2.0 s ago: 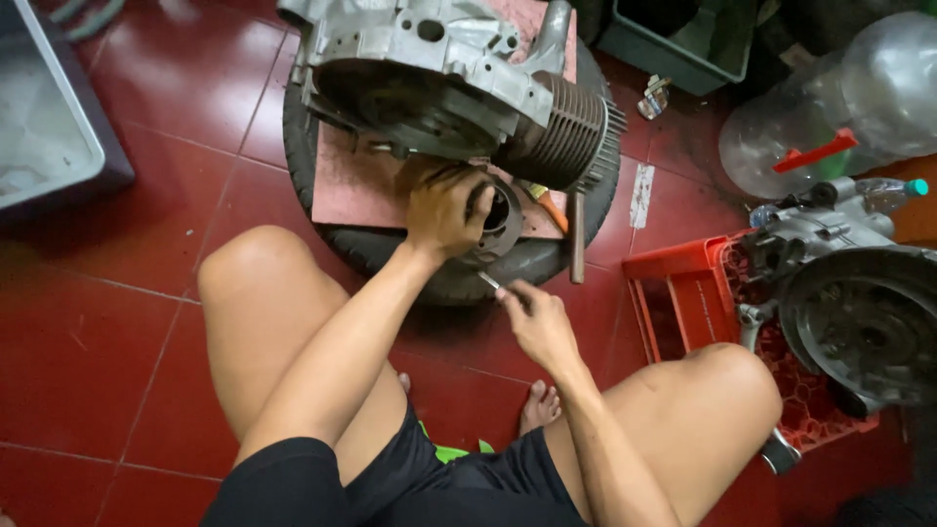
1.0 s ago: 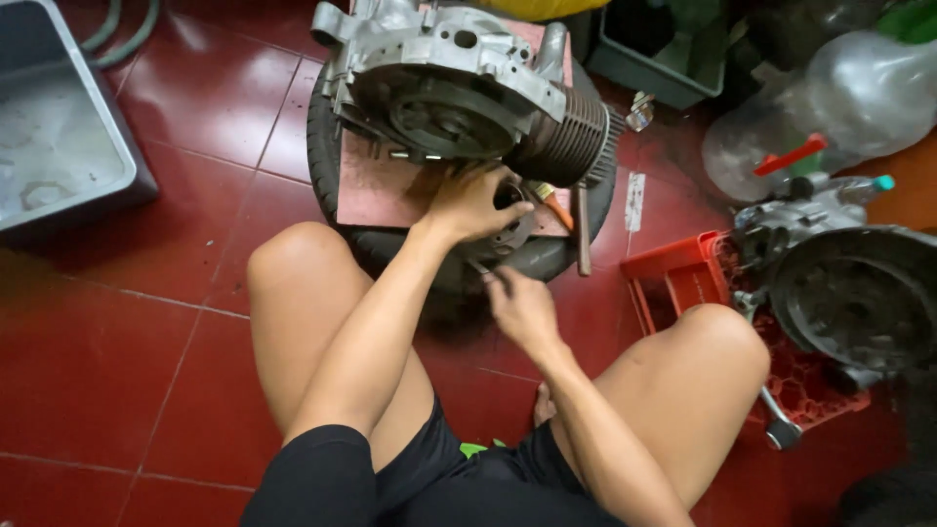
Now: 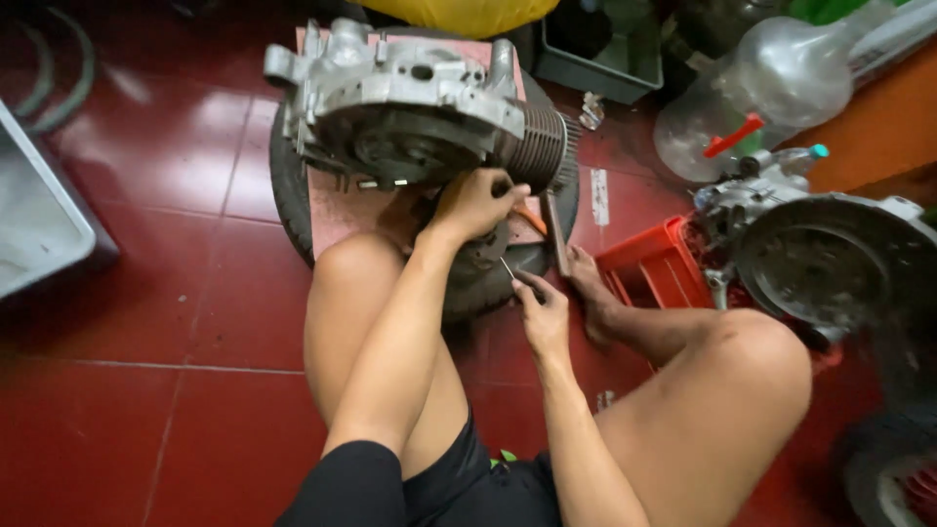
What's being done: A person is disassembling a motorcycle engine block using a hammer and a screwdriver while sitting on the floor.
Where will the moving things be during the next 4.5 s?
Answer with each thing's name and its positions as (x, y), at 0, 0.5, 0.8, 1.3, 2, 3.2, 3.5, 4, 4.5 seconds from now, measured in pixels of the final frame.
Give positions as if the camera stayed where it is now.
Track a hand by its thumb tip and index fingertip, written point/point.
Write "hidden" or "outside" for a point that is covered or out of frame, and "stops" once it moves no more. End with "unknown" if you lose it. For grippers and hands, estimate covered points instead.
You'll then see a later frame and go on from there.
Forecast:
red-handled screwdriver: (514, 278) (495, 278) (517, 271) (495, 274) hidden (504, 278) (497, 281) (497, 276) (502, 266)
left hand: (522, 193)/(512, 200) (508, 186)/(499, 210) (519, 184)/(506, 202) (513, 185)/(497, 203) (492, 174)/(485, 194) (493, 181)/(489, 191) (487, 181)/(481, 190) (478, 178)/(466, 180) (478, 172)/(465, 180)
right hand: (517, 285)/(517, 275) (498, 282)/(496, 280) (524, 277)/(521, 278) (496, 278)/(497, 281) (459, 310)/(459, 307) (504, 281)/(505, 275) (496, 286)/(495, 277) (494, 277)/(494, 273) (503, 269)/(501, 260)

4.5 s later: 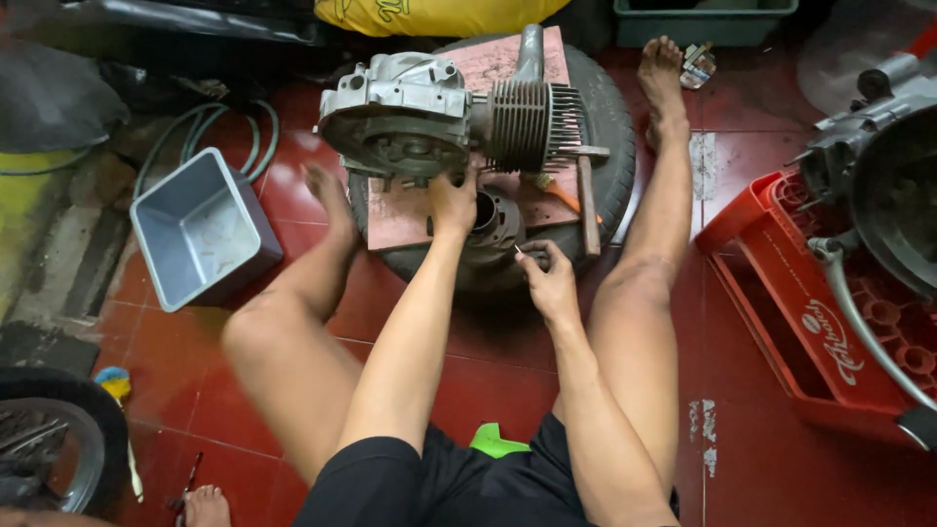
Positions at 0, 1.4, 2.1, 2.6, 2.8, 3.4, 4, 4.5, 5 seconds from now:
dark finned engine cylinder barrel: (492, 222) (459, 235) (450, 237) (445, 236) (448, 237) stops
red-handled screwdriver: (521, 253) (504, 263) (426, 326) (484, 275) (508, 257) (505, 265) (504, 264) (506, 267) (494, 266)
left hand: (473, 160)/(471, 169) (437, 204)/(455, 219) (449, 211)/(453, 217) (438, 210)/(450, 217) (438, 212)/(449, 220) (440, 212)/(452, 220) (441, 210)/(454, 219) (443, 211)/(454, 220) (467, 222)/(462, 208)
right hand: (520, 256)/(523, 247) (503, 265)/(505, 263) (469, 296)/(469, 302) (485, 283)/(481, 293) (502, 267)/(499, 273) (508, 263)/(505, 271) (506, 269)/(505, 281) (508, 268)/(508, 284) (495, 267)/(486, 283)

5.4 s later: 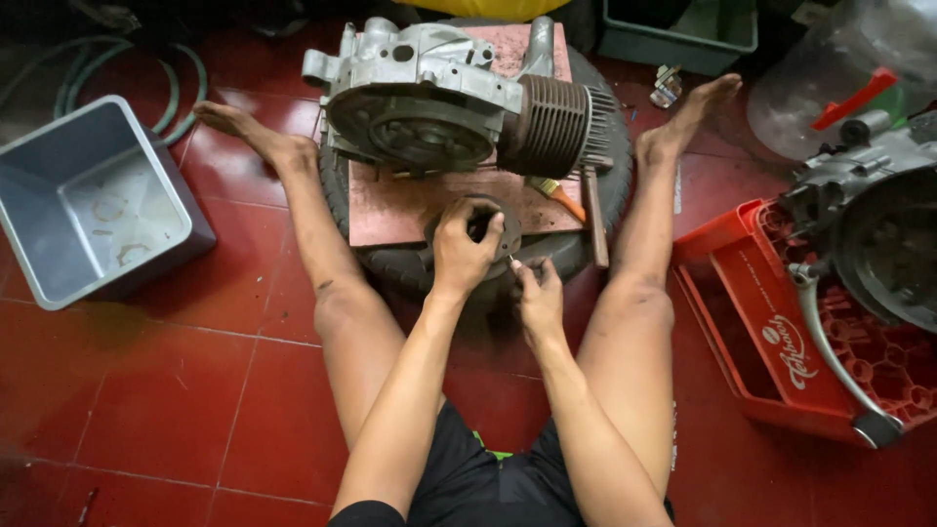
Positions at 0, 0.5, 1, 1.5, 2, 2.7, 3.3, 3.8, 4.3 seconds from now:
red-handled screwdriver: (514, 263) (525, 282) (526, 288) (522, 294) stops
wooden-handled hammer: (594, 209) (594, 209) (592, 180) (630, 236) (556, 396) (553, 398) (523, 351) (548, 405) (521, 341)
left hand: (501, 218)/(497, 210) (519, 273)/(523, 255) (515, 271)/(517, 261) (513, 276)/(511, 263) stops
right hand: (518, 262)/(521, 266) (537, 257)/(533, 255) (592, 197)/(624, 176) (620, 242)/(650, 220) (600, 396)/(570, 377) (600, 396)/(589, 384) (580, 361)/(567, 344) (594, 399)/(579, 394) (575, 350)/(573, 335)

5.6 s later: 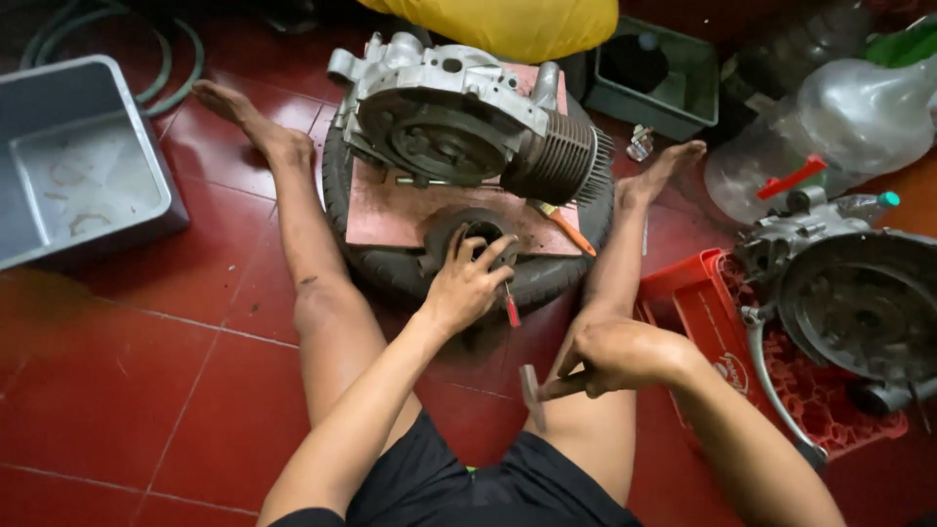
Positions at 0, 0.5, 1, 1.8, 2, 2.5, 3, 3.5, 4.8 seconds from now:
wooden-handled hammer: (564, 386) (545, 334) (558, 384) (541, 336) (545, 380) (545, 375) (534, 334) (548, 340) (556, 242)
right hand: (591, 397)/(584, 384) (566, 359)/(572, 350) (568, 390)/(577, 377) (576, 369)/(579, 347) (575, 398)/(579, 380) (566, 388)/(571, 374) (558, 362)/(565, 345) (576, 369)/(586, 351) (538, 277)/(531, 274)

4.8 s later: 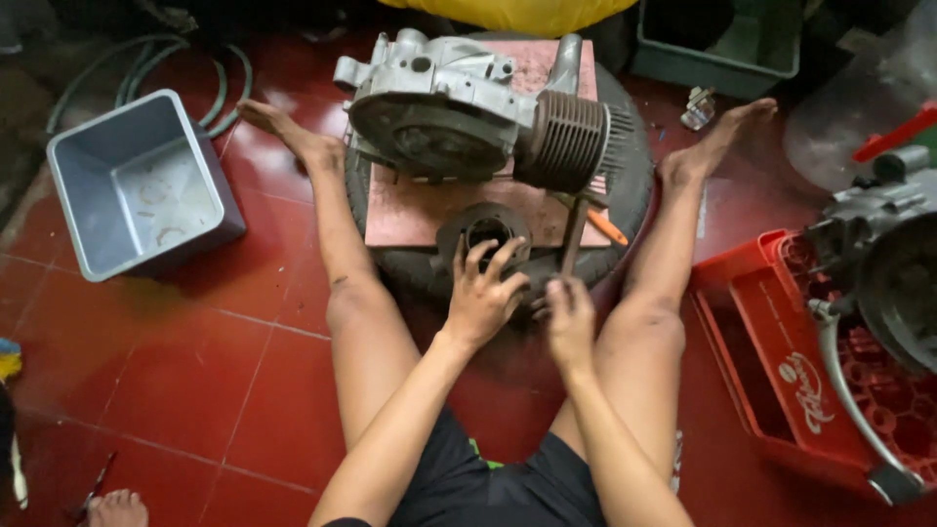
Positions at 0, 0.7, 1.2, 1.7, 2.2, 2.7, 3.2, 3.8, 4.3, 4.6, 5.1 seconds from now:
dark finned engine cylinder barrel: (485, 240) (488, 256) (487, 263) (488, 256) (485, 241) (496, 224) (508, 226) stops
red-handled screwdriver: hidden (467, 376) (486, 377) (646, 303) (565, 221) (558, 205) (563, 232) (565, 233) (548, 218) (544, 212) (556, 191)
left hand: (519, 291)/(522, 279) (523, 262)/(498, 231) (524, 274)/(495, 238) (511, 261)/(490, 229) (511, 249)/(489, 223) (481, 224)/(464, 206) (506, 216)/(481, 200) (505, 209)/(483, 196) (504, 206)/(486, 195) stops
right hand: (555, 285)/(551, 281) (467, 388)/(493, 378) (492, 390)/(506, 388) (657, 327)/(654, 300) (589, 233)/(568, 211) (575, 217)/(568, 199) (567, 237)/(573, 233) (565, 243)/(571, 228) (544, 224)/(552, 217) (542, 217)/(547, 212) (546, 198)/(560, 190)

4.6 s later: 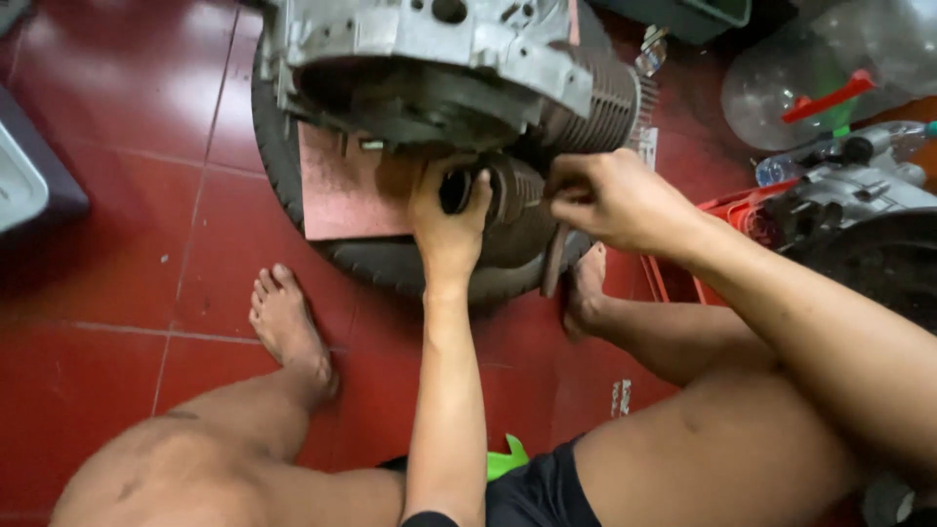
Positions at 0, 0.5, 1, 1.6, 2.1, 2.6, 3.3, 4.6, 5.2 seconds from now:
dark finned engine cylinder barrel: (498, 205) (501, 206) (508, 204) (527, 215) (536, 208) (531, 212) (532, 215) (516, 236) (514, 218)
red-handled screwdriver: (553, 199) (569, 171) (561, 178) (567, 168) (565, 170) (563, 172) (559, 181) (515, 216) (517, 209)
wooden-handled hammer: (556, 249) (556, 249) (556, 249) (556, 249) (571, 221) (596, 211) (746, 197) (578, 277) (555, 289)
left hand: (488, 174)/(468, 162) (483, 180)/(471, 165) (496, 179)/(478, 167) (538, 180)/(536, 169) (538, 180)/(528, 171) (549, 178)/(530, 175) (544, 186)/(534, 177) (526, 201)/(531, 198) (517, 195)/(523, 193)
right hand: (553, 208)/(555, 198) (558, 181)/(572, 167) (555, 187)/(563, 172) (554, 185)/(582, 168) (571, 260)/(597, 257) (577, 241)/(591, 253) (696, 216)/(720, 215) (562, 296)/(553, 289) (531, 293)/(536, 261)

